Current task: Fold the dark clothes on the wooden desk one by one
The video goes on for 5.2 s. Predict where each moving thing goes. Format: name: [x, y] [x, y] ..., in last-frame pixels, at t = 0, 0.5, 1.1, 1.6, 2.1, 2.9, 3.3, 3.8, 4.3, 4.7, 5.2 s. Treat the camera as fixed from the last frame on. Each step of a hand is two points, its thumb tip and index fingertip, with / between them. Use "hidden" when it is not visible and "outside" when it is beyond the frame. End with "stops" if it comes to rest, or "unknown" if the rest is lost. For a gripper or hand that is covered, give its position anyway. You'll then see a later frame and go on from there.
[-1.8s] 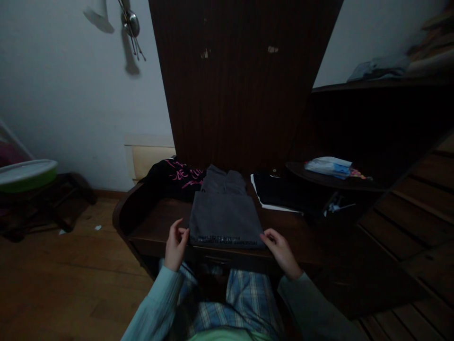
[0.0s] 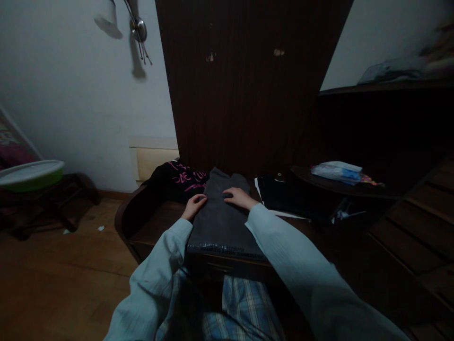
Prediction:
left hand: [207, 199]/[207, 198] [206, 199]/[207, 198] [206, 202]/[207, 201] [204, 199]/[203, 200] [207, 199]/[202, 193] [204, 201]/[204, 196] [206, 202]/[204, 194] [204, 200]/[201, 194] [196, 214]/[190, 205] [192, 242]/[189, 230] [192, 243]/[196, 239]
right hand: [226, 201]/[222, 195] [224, 203]/[220, 199] [223, 206]/[215, 200] [222, 206]/[220, 203] [224, 203]/[225, 201] [245, 206]/[245, 207] [243, 207]/[243, 207] [246, 204]/[246, 205] [262, 223]/[265, 215] [261, 245]/[259, 238] [263, 252]/[260, 249]

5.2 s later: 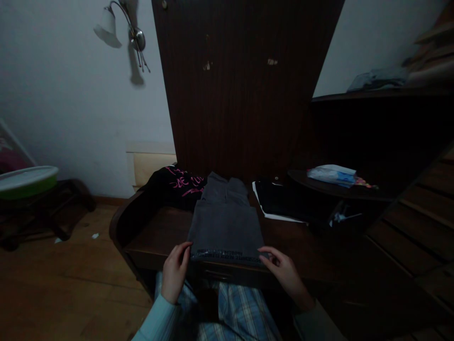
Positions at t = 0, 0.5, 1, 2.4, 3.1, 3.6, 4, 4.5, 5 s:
dark gray T-shirt with black lettering: [226, 222] [231, 239] stops
left hand: [189, 250]/[193, 245] [194, 277]/[196, 270] [196, 277]/[189, 276] [195, 289]/[198, 290] [224, 220]/[224, 217] [224, 223]/[226, 219] [226, 224]/[224, 220] [228, 219]/[222, 218] [231, 227]/[228, 222]
right hand: [261, 257]/[258, 253] [273, 266]/[271, 269] [272, 298]/[269, 270] [285, 285]/[278, 277] [237, 223]/[235, 221] [236, 222]/[236, 221] [236, 223]/[234, 221] [235, 221]/[235, 220] [233, 220]/[234, 219]

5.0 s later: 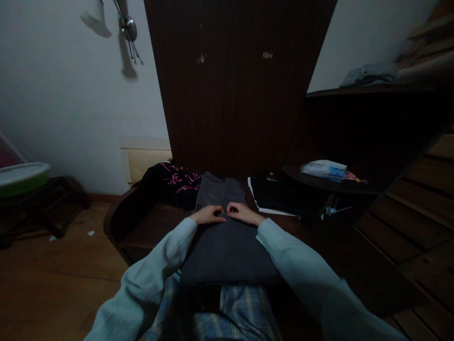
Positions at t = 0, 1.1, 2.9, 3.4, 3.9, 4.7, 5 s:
dark gray T-shirt with black lettering: [226, 236] [225, 236] [224, 210] [221, 208] stops
left hand: [225, 221]/[222, 217] [222, 217]/[214, 217] [195, 192]/[196, 193] [187, 209]/[188, 210] [195, 218]/[198, 219] [193, 225]/[197, 222] [193, 224]/[194, 220]
right hand: [228, 215]/[229, 214] [232, 213]/[237, 216] [249, 188]/[251, 186] [249, 207]/[251, 205] [248, 221]/[251, 219] [247, 231]/[249, 227] [249, 226]/[248, 223]

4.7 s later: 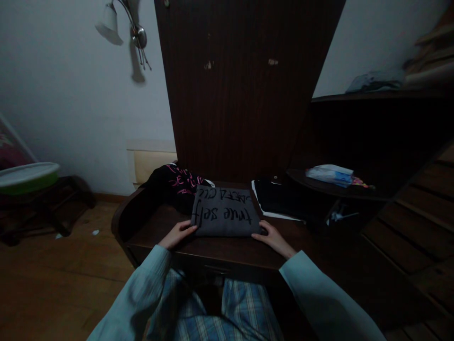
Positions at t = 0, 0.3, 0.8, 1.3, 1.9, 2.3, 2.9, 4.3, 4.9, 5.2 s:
dark gray T-shirt with black lettering: [226, 211] [225, 209] [225, 210] [224, 211] [225, 208] [225, 210] [226, 211] [225, 212] [231, 209] [226, 188]
left hand: [198, 226]/[202, 223] [199, 225]/[199, 221] [198, 224]/[194, 222] [196, 234]/[192, 230] [193, 225]/[188, 226] [193, 225]/[190, 227] [195, 223]/[189, 231] [202, 215]/[201, 219] [211, 213]/[218, 212] [206, 216]/[206, 211]
right hand: [252, 234]/[253, 230] [254, 229]/[252, 226] [254, 231]/[256, 230] [253, 232]/[258, 235] [258, 225]/[260, 228] [257, 226]/[261, 231] [260, 226]/[263, 231] [245, 212]/[249, 205] [229, 224]/[222, 209] [236, 186]/[234, 182]

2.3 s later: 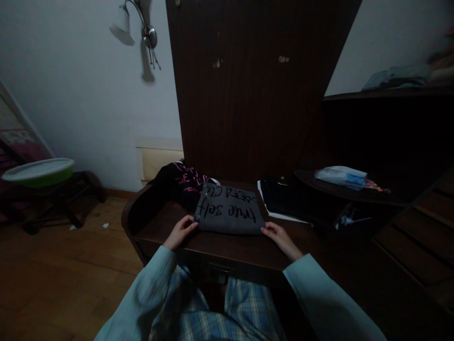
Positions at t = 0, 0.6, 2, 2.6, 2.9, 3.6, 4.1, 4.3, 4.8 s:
dark gray T-shirt with black lettering: [230, 209] [231, 210] [229, 211] [236, 208] [232, 187] [229, 215] [228, 221] [229, 222] [234, 232]
left hand: [198, 223]/[194, 224] [200, 221]/[194, 228] [207, 213]/[206, 218] [216, 211]/[223, 211] [210, 214]/[210, 209] [193, 195]/[205, 202] [204, 216]/[192, 208] [202, 215]/[194, 202] [210, 204]/[210, 194]
right hand: [262, 227]/[266, 231] [264, 227]/[268, 232] [250, 212]/[254, 205] [234, 224]/[227, 208] [241, 186]/[240, 181] [253, 203]/[249, 204] [259, 205]/[255, 209] [250, 205]/[250, 206] [266, 233]/[267, 230]

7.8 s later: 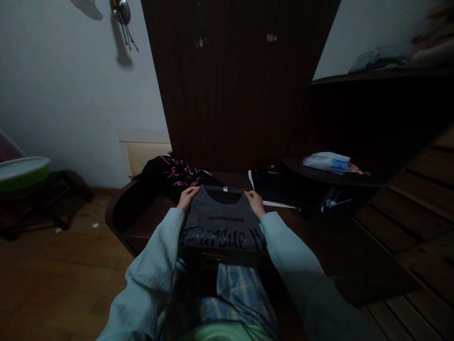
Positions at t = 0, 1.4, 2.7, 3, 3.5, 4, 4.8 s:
left hand: [200, 188]/[199, 191] [200, 197]/[198, 198] [190, 200]/[185, 211] [194, 202]/[192, 206] [194, 201]/[190, 205] [195, 204]/[190, 206] [188, 217]/[190, 211]
right hand: [244, 192]/[246, 198] [248, 204]/[251, 207] [250, 206]/[253, 217] [249, 211]/[251, 214] [250, 209]/[251, 209] [250, 211]/[254, 212] [258, 222]/[260, 229]

